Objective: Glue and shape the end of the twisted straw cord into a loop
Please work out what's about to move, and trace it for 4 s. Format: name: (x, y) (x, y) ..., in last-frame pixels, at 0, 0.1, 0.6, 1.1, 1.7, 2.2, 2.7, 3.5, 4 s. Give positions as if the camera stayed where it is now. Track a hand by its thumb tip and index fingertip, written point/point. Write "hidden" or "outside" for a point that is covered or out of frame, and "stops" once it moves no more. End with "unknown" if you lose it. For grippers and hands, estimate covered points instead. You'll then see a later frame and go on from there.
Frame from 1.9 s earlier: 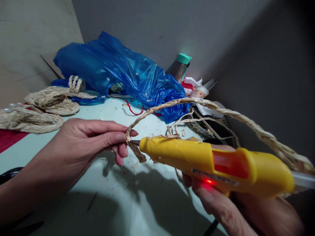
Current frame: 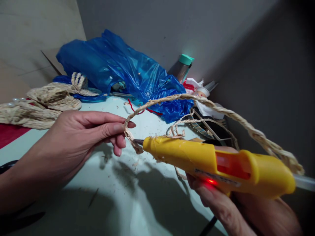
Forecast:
yellow hot glue gun: (212, 165) (211, 164) (211, 164) (212, 164) (212, 164) (213, 164) (208, 162) (132, 189) (138, 179)
twisted straw cord: (196, 98) (195, 97) (194, 95) (192, 93) (189, 90) (186, 88) (185, 87) (173, 90) (163, 84)
left hand: (127, 124)/(126, 131) (126, 122)/(125, 131) (125, 121)/(124, 127) (124, 119)/(123, 123) (124, 116)/(123, 120) (122, 113)/(122, 118) (122, 113)/(122, 117) (98, 93)/(104, 93) (91, 82)/(98, 83)
right hand: (190, 184)/(176, 159) (189, 184)/(175, 160) (188, 186)/(179, 161) (186, 184)/(178, 161) (195, 187)/(182, 163) (194, 185)/(179, 170) (192, 182)/(180, 164) (140, 211)/(134, 211) (146, 194)/(155, 198)

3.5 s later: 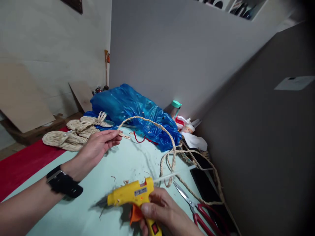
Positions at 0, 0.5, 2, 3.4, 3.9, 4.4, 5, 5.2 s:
twisted straw cord: (165, 130) (159, 126) (171, 166) (155, 161) (154, 159) (162, 163) stops
left hand: (118, 129)/(120, 128) (116, 124)/(118, 122) (167, 164)/(169, 166) (154, 155)/(153, 154) (154, 154)/(154, 155) (159, 157)/(158, 149) (160, 160)/(162, 158) (160, 162)/(162, 161)
right hand: (142, 206)/(135, 216) (143, 209)/(149, 217) (187, 162)/(177, 158) (160, 174)/(155, 157) (157, 167)/(155, 156) (163, 168)/(158, 160) (160, 171)/(163, 157) (160, 170)/(161, 164)

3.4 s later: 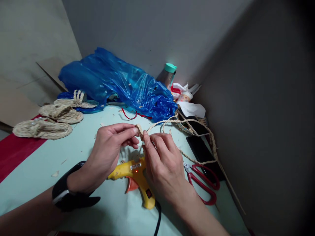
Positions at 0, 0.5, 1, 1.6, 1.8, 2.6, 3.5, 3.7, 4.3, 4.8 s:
twisted straw cord: (143, 136) (142, 135) (151, 138) (148, 137) (148, 138) (150, 140) (144, 150) (146, 149) (145, 153) (144, 152)
left hand: (141, 130)/(140, 130) (141, 129)/(141, 130) (146, 132)/(145, 123) (147, 134)/(148, 132) (147, 138)/(149, 136) (148, 140)/(151, 133) (143, 135)/(146, 141) (143, 139)/(149, 144) (140, 148)/(143, 161) (141, 139)/(149, 138)
right hand: (149, 148)/(143, 132) (146, 142)/(143, 131) (153, 142)/(148, 135) (148, 146)/(151, 131) (148, 145)/(149, 138) (149, 145)/(146, 144) (143, 162)/(138, 163) (148, 157)/(143, 162) (144, 161)/(147, 162) (143, 158)/(147, 163)

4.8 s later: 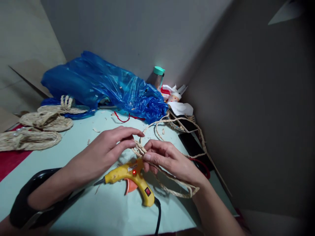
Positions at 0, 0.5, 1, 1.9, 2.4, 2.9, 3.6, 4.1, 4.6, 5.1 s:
twisted straw cord: (141, 151) (141, 146) (142, 152) (155, 151) (156, 150) (155, 151) (153, 151) (125, 146) (125, 140) (122, 155)
left hand: (137, 140)/(144, 138) (139, 132)/(140, 136) (147, 142)/(143, 145) (157, 157)/(158, 159) (154, 158)/(157, 161) (151, 157)/(153, 166) (153, 156)/(152, 164) (118, 118)/(123, 120) (102, 109)/(108, 113) (115, 117)/(115, 125)
right hand: (140, 157)/(144, 162) (139, 152)/(146, 156) (137, 159)/(138, 164) (158, 143)/(151, 145) (160, 142)/(153, 143) (157, 149)/(149, 147) (153, 147)/(149, 150) (161, 143)/(150, 132) (153, 149)/(146, 141) (140, 163)/(133, 166)

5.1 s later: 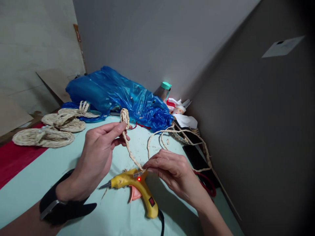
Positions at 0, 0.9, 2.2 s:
twisted straw cord: (133, 159) (143, 175) (141, 174)
left hand: (130, 123)/(130, 130) (149, 145)/(144, 157) (148, 142)/(142, 152)
right hand: (148, 169)/(142, 171) (153, 160)/(147, 162) (156, 176)/(143, 173)

